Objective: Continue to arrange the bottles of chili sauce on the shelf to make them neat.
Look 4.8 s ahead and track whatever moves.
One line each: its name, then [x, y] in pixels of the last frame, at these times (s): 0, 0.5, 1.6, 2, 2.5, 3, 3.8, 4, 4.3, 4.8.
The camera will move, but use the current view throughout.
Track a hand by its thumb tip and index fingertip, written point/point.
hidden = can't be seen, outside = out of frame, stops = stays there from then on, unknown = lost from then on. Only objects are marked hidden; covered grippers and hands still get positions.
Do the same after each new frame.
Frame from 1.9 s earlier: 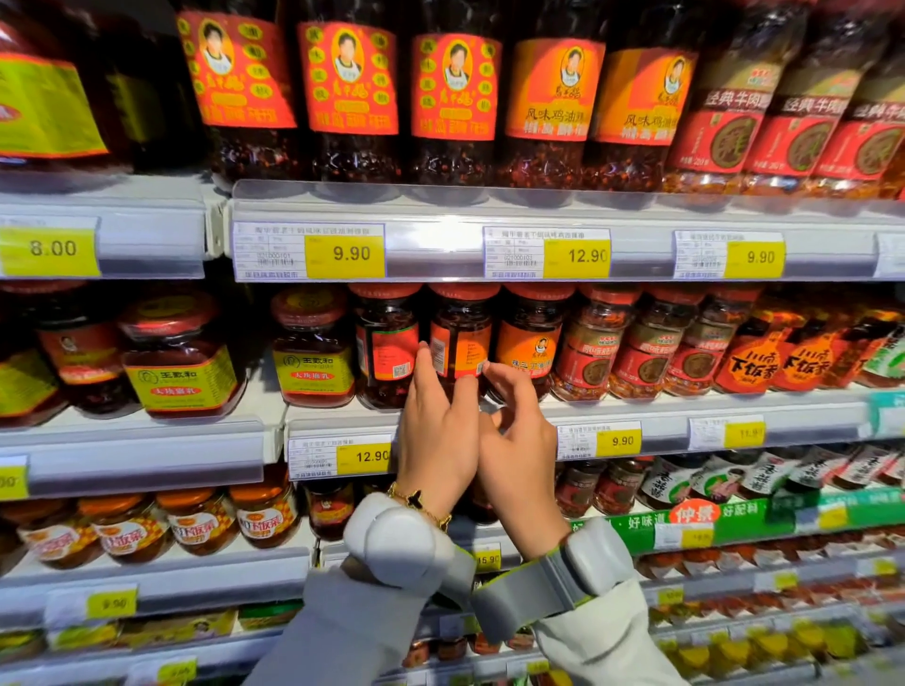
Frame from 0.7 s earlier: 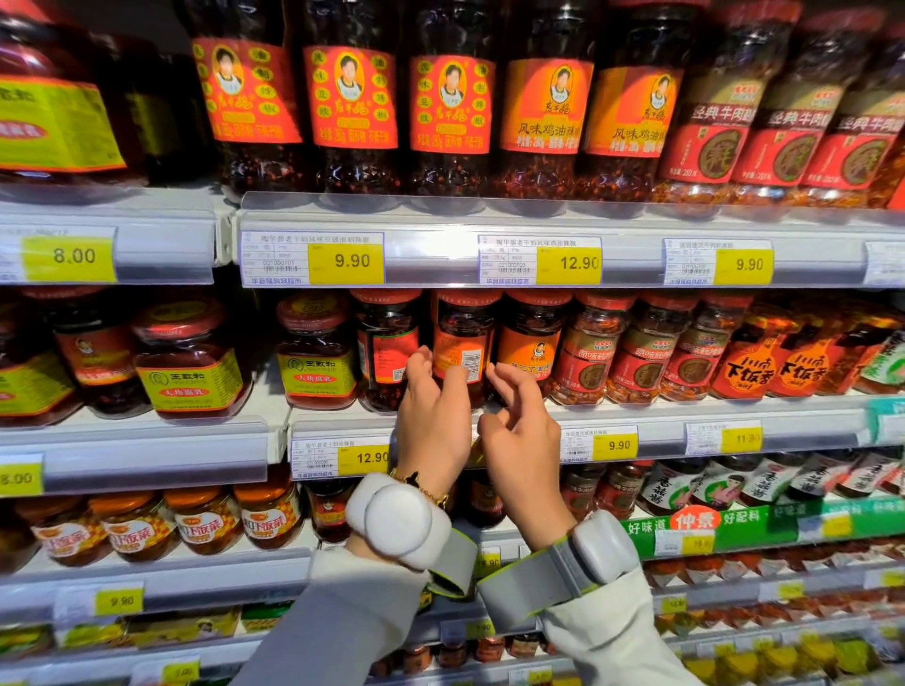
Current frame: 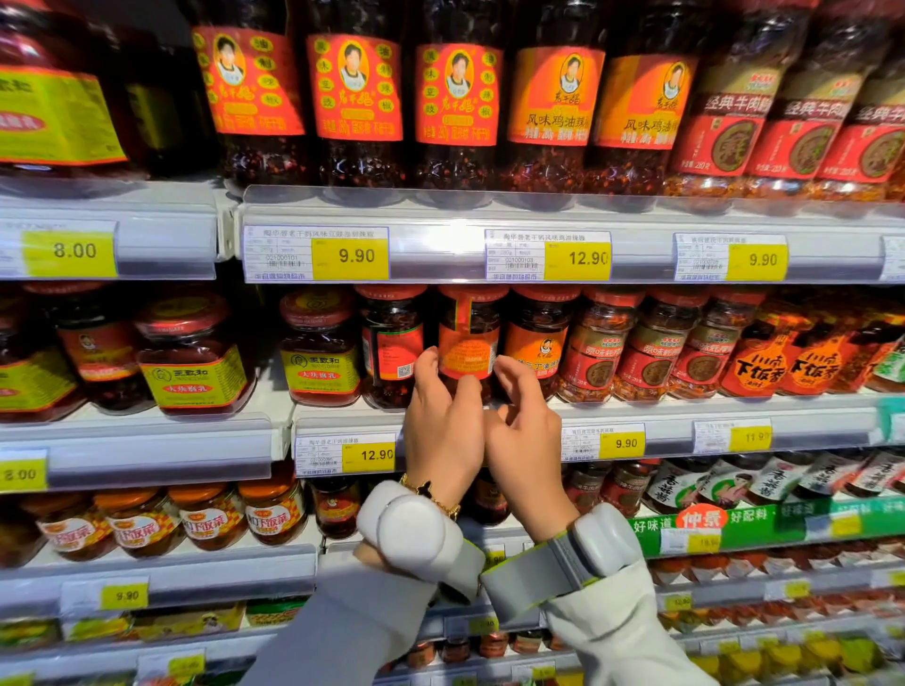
left hand: [470, 376]/[443, 343] [471, 382]/[443, 345] [472, 386]/[444, 342] [472, 387]/[445, 344] [464, 395]/[442, 345] [459, 396]/[445, 349] [374, 399]/[369, 354] [374, 402]/[371, 353] [376, 401]/[370, 350] [391, 389]/[368, 348]
right hand: [486, 412]/[489, 358] [483, 409]/[488, 359] [480, 414]/[491, 362] [477, 417]/[492, 363] [470, 418]/[493, 364] [482, 423]/[495, 370] [380, 423]/[417, 359] [386, 430]/[419, 364] [389, 436]/[417, 366] [399, 439]/[416, 370]

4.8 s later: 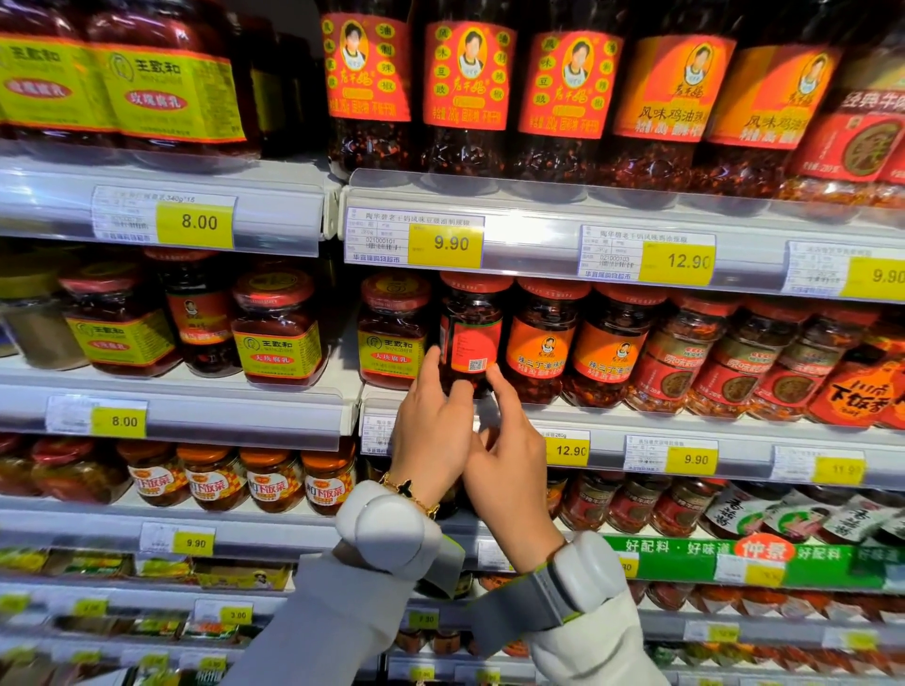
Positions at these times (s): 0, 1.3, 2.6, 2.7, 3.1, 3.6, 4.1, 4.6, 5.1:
left hand: [461, 378]/[439, 336] [463, 384]/[448, 352] [468, 367]/[441, 331] [470, 369]/[441, 332] [476, 360]/[451, 335] [477, 366]/[448, 336] [478, 374]/[439, 337] [469, 380]/[436, 340] [467, 377]/[440, 339]
right hand: [465, 428]/[486, 361] [478, 416]/[493, 353] [480, 411]/[491, 356] [478, 411]/[492, 353] [490, 404]/[494, 352] [493, 407]/[493, 354] [481, 397]/[494, 349] [480, 403]/[492, 349] [471, 416]/[493, 353]

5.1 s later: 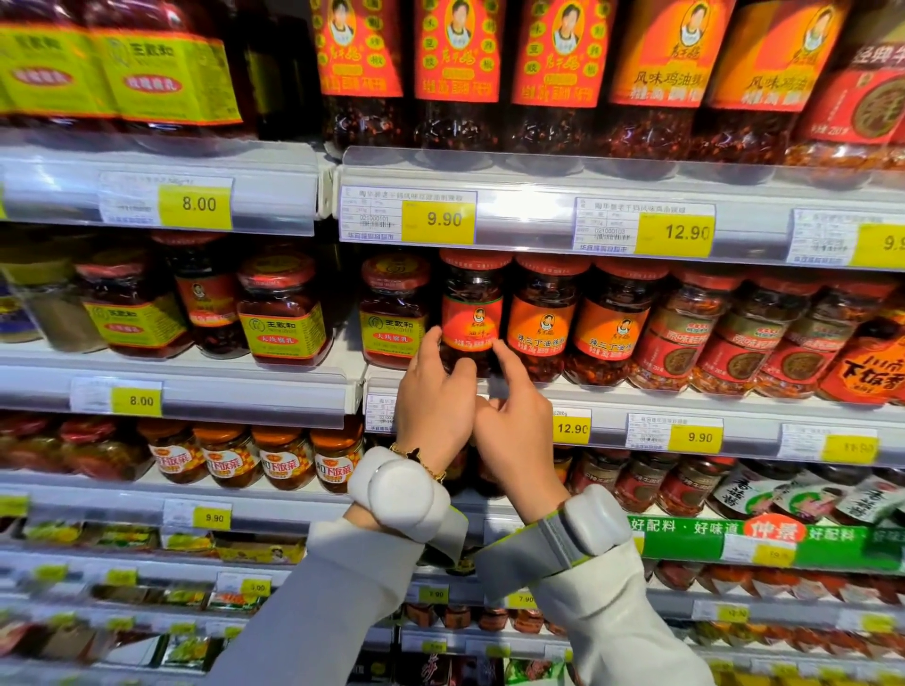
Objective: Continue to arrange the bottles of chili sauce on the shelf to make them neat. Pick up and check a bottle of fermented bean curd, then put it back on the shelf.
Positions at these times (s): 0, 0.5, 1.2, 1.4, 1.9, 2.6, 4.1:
fermented bean curd jar with yellow-green label: [394, 311] [394, 311] [394, 311] [395, 313] [395, 313] [360, 305] [83, 328]
chili sauce jar with red label: [208, 296] [208, 296] [208, 296] [208, 296] [208, 296] [208, 296] [201, 271]
left hand: [466, 356]/[441, 319] [460, 362]/[443, 321] [389, 346]/[362, 304] [380, 340]/[353, 294] [415, 328]/[360, 296] [393, 316]/[325, 279] [94, 338]/[60, 314]
right hand: [471, 395]/[493, 332] [467, 398]/[496, 334] [451, 377]/[432, 363] [409, 370]/[423, 320] [382, 380]/[410, 317] [398, 378]/[382, 319] [152, 283]/[164, 231]

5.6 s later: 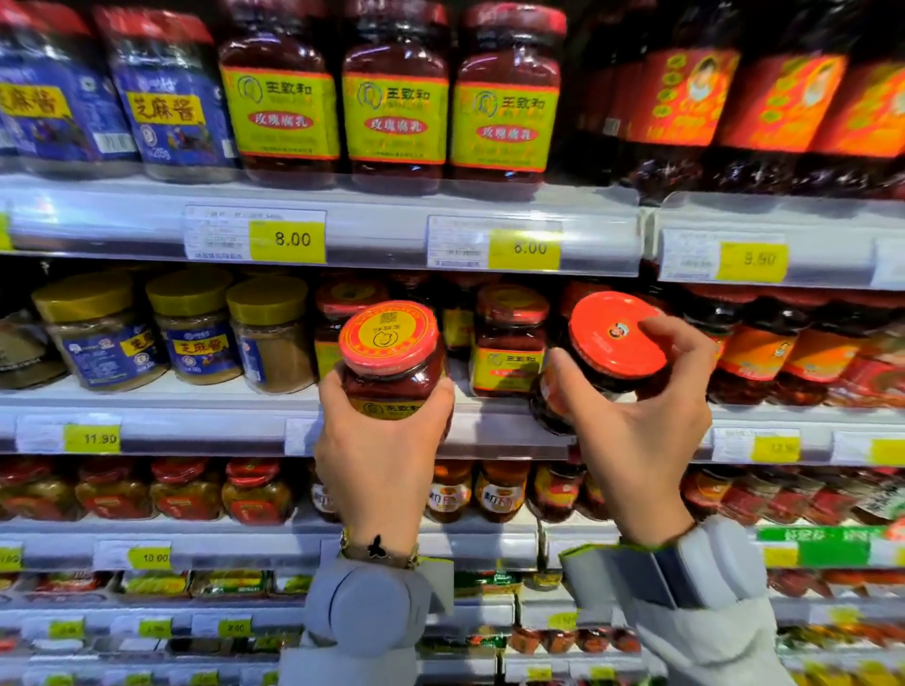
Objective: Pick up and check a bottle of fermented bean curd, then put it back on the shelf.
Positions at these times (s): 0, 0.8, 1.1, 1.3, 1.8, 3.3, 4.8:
fermented bean curd jar with yellow-green label: [390, 365] [418, 340] [427, 334] [431, 333] [435, 332] [435, 343] [435, 343]
chili sauce jar with red label: [601, 361] [618, 331] [602, 333] [602, 334] [598, 332] [606, 322] [628, 326]
left hand: [444, 379]/[363, 360] [472, 348]/[377, 334] [476, 340]/[385, 324] [477, 338]/[384, 322] [479, 325]/[385, 315] [600, 355]/[585, 314] [591, 361]/[586, 319]
right hand: [563, 348]/[645, 313] [594, 306]/[646, 310] [585, 300]/[636, 271] [593, 296]/[638, 266] [597, 329]/[629, 271] [617, 395]/[640, 344] [630, 384]/[623, 346]

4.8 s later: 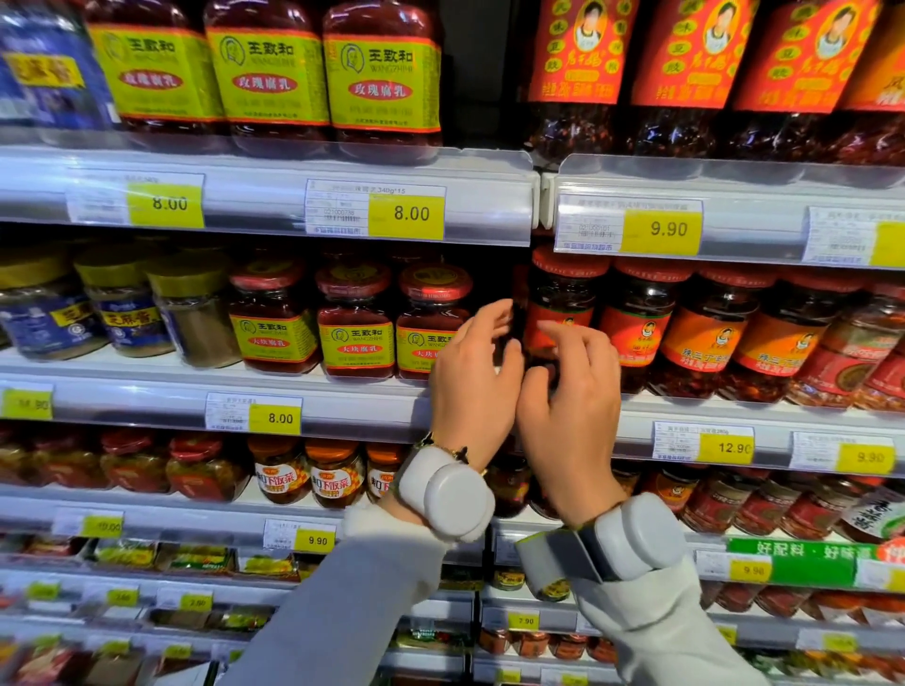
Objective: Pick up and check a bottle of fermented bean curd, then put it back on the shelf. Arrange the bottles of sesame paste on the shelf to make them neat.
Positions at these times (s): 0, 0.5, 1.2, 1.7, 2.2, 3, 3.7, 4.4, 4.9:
fermented bean curd jar with yellow-green label: [355, 320] [355, 320] [355, 320] [348, 323] [348, 320] [354, 318] [336, 317] stops
fermented bean curd jar with yellow-green label: [273, 314] [273, 314] [273, 317] [267, 313] [262, 311] [266, 313] [248, 303] stops
left hand: [510, 342]/[508, 298] [339, 321]/[311, 273] [333, 311]/[326, 285] [324, 313]/[320, 276] [306, 362]/[257, 290] [255, 347]/[238, 305] [204, 334]/[220, 322] [100, 305]/[98, 261] [81, 295]/[107, 263]
right hand: [546, 367]/[543, 327] [392, 330]/[393, 283] [366, 297]/[369, 296] [346, 293]/[361, 285] [336, 344]/[359, 286] [353, 385]/[370, 327] [300, 378]/[311, 332] [152, 301]/[162, 297] [172, 293]/[152, 281]

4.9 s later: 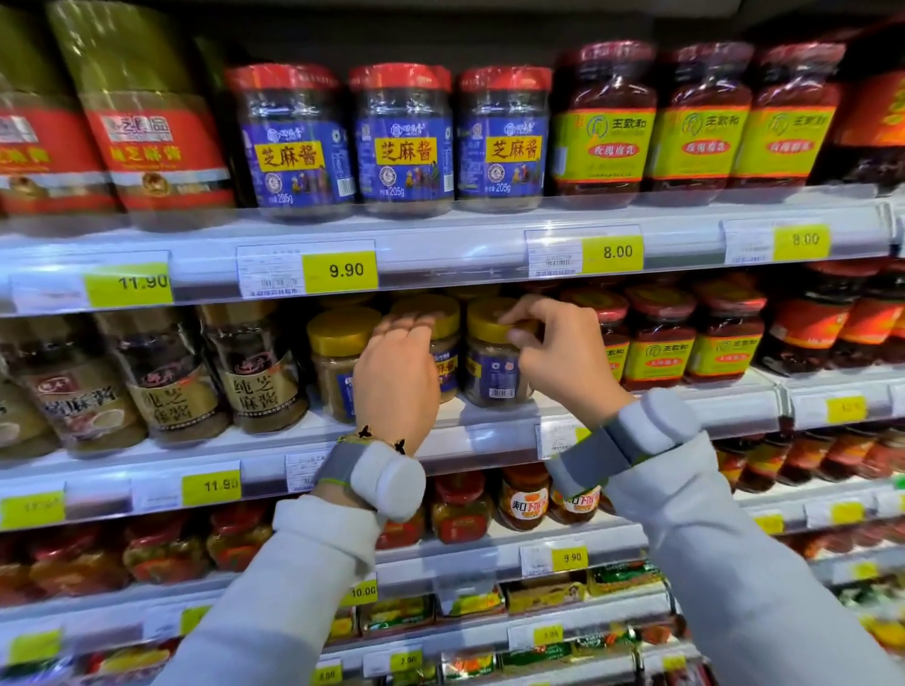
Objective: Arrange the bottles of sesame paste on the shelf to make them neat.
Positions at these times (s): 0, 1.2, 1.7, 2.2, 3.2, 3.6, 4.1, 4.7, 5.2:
sesame paste jar with gold lid and blue label: [498, 352] [511, 351] [513, 351] [515, 352] [511, 354] [504, 349] [520, 343] stops
sesame paste jar with gold lid and blue label: [344, 362] [344, 362] [344, 362] [344, 362] [344, 362] [354, 364] [358, 364] [361, 366] [365, 368]
left hand: [419, 350]/[426, 317] [447, 330]/[447, 308] [457, 328]/[451, 306] [462, 326]/[457, 307] [455, 332]/[450, 312] [371, 347]/[372, 313] [366, 336]/[350, 324] [356, 344]/[366, 328] [369, 347]/[382, 328]
right hand: [516, 335]/[496, 327] [505, 330]/[499, 316] [517, 329]/[501, 320] [522, 329]/[504, 323] [513, 332]/[495, 325] [480, 342]/[468, 308] [431, 353]/[399, 321] [441, 351]/[403, 332] [442, 350]/[404, 333]

